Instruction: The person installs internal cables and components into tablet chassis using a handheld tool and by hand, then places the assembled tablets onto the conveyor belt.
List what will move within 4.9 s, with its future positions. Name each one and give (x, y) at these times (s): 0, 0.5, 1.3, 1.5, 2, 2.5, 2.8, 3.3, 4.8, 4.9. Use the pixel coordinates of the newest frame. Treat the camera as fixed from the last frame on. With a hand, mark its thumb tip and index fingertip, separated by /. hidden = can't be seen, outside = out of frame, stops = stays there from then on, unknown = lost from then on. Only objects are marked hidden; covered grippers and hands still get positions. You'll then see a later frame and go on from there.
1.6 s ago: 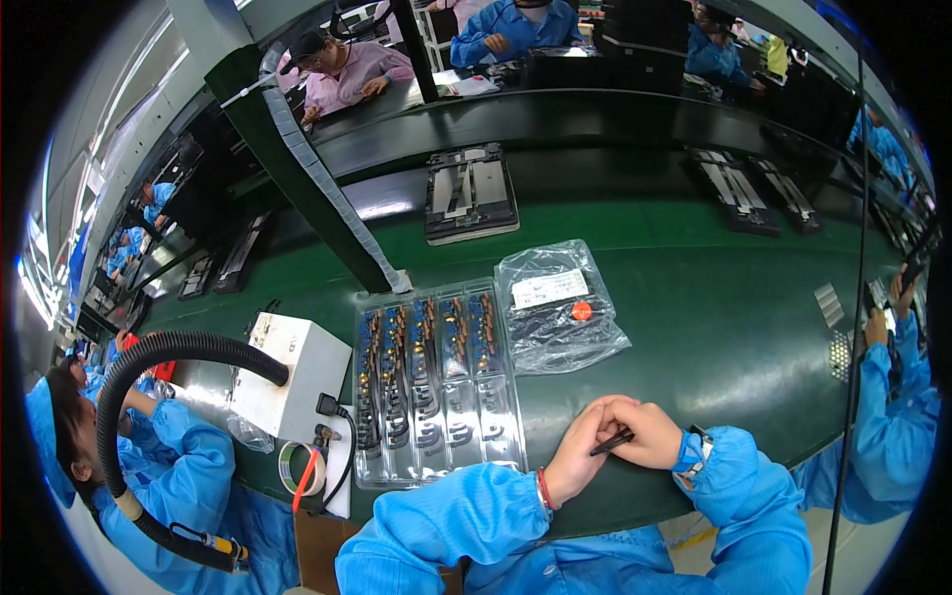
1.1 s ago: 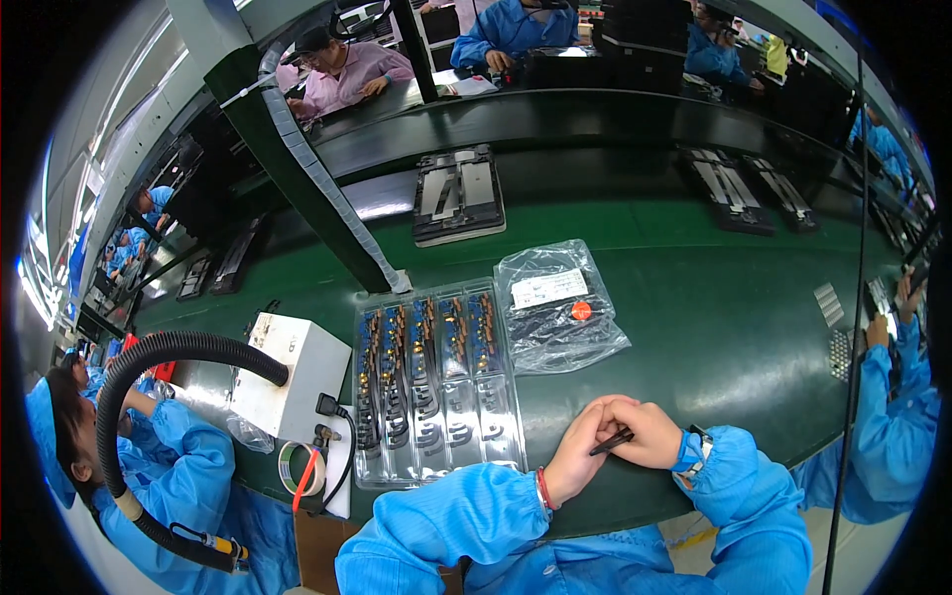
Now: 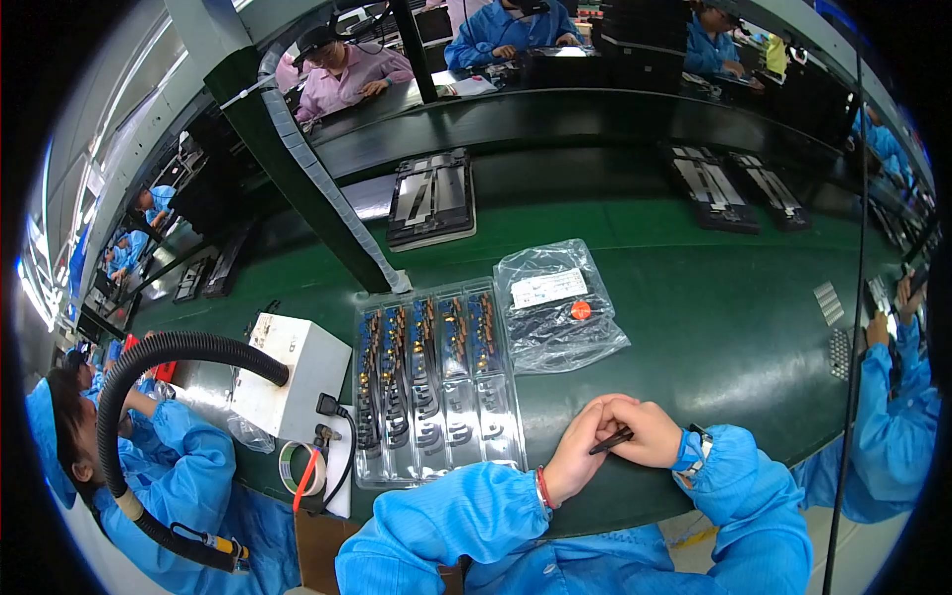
black tweezers: (611, 442) (611, 441) hidden hidden hidden hidden (729, 440) (736, 354) (634, 345) (632, 346)
open black tablet chassis: (710, 187) (710, 187) (710, 187) (710, 187) (679, 175) (696, 413) (664, 415) (655, 411) (611, 441) (611, 441)
right hand: (605, 440)/(605, 428) (605, 440)/(605, 428) (709, 226)/(706, 230) (690, 203)/(691, 213) (688, 189)/(688, 198) (685, 459)/(683, 454) (699, 461)/(675, 447) (732, 364)/(739, 339) (609, 354)/(603, 334) (612, 350)/(607, 332)

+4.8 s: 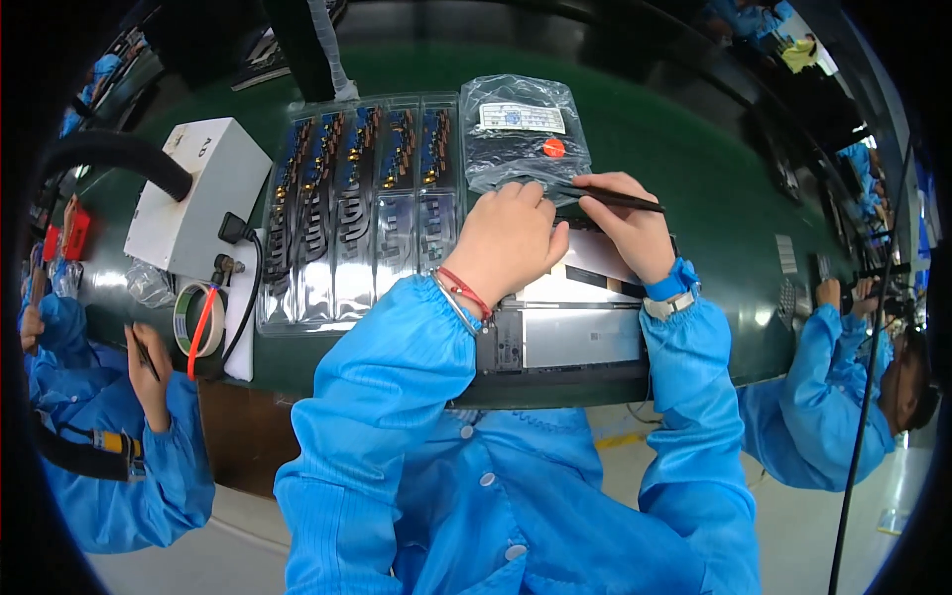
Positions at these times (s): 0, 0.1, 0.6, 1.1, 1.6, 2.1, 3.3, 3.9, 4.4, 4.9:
black tweezers: (613, 198) (609, 198) (604, 197) (692, 250) (266, 426) (199, 427) (647, 218) (645, 228) (651, 230) (654, 227)
left hand: (557, 228)/(540, 214) (553, 226)/(543, 212) (547, 228)/(544, 210) (533, 253)/(539, 222) (202, 408)/(205, 373) (184, 446)/(177, 414) (565, 244)/(572, 206) (576, 258)/(583, 216) (572, 256)/(573, 208) (569, 255)/(571, 207)
right hand: (583, 200)/(579, 178) (586, 198)/(584, 177) (584, 198)/(583, 180) (647, 244)/(647, 225) (265, 421)/(252, 411) (178, 437)/(179, 433) (617, 225)/(613, 211) (612, 232)/(609, 217) (617, 233)/(615, 217) (619, 229)/(619, 215)

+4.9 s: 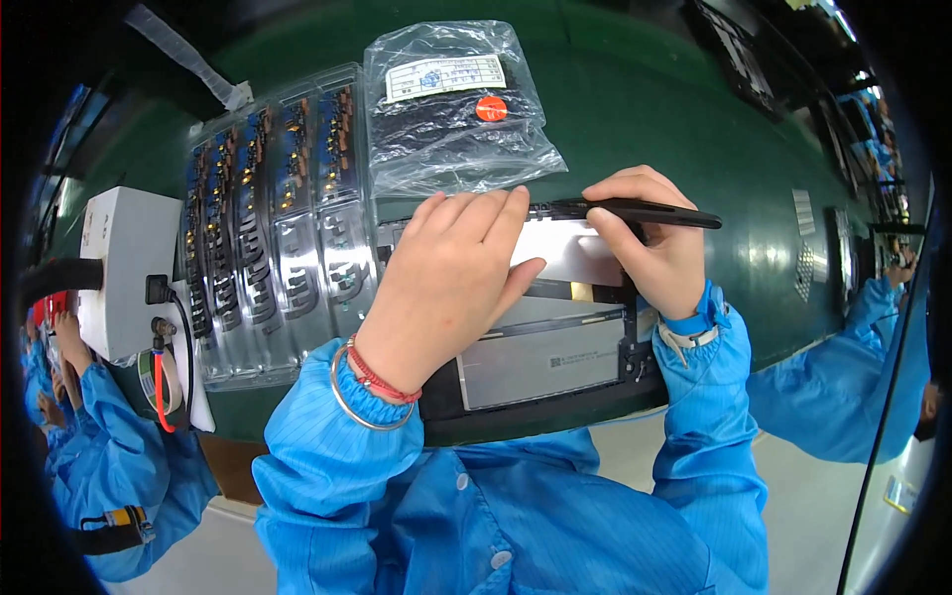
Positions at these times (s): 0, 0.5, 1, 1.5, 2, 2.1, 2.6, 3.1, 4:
black tweezers: (643, 213) (568, 308) (522, 327) (517, 324) (611, 374) (554, 393) (548, 380) (524, 459) (496, 478)
thin black flex cable: hidden hidden hidden hidden (144, 265) (197, 395) (316, 404) (466, 400) (409, 441)
left hand: (523, 258)/(521, 193) (276, 241)/(276, 217) (252, 159)/(260, 147) (243, 154)/(246, 144) (160, 239)/(138, 222) (214, 341)/(176, 343) (452, 459)/(444, 455) (427, 455)/(444, 462) (273, 457)/(270, 458)
right hand: (593, 216)/(591, 197) (571, 268)/(567, 257) (525, 287)/(524, 274) (523, 283)/(515, 272) (546, 371)/(501, 345) (477, 406)/(422, 369) (453, 393)/(432, 366) (466, 440)/(450, 419) (443, 480)/(429, 464)

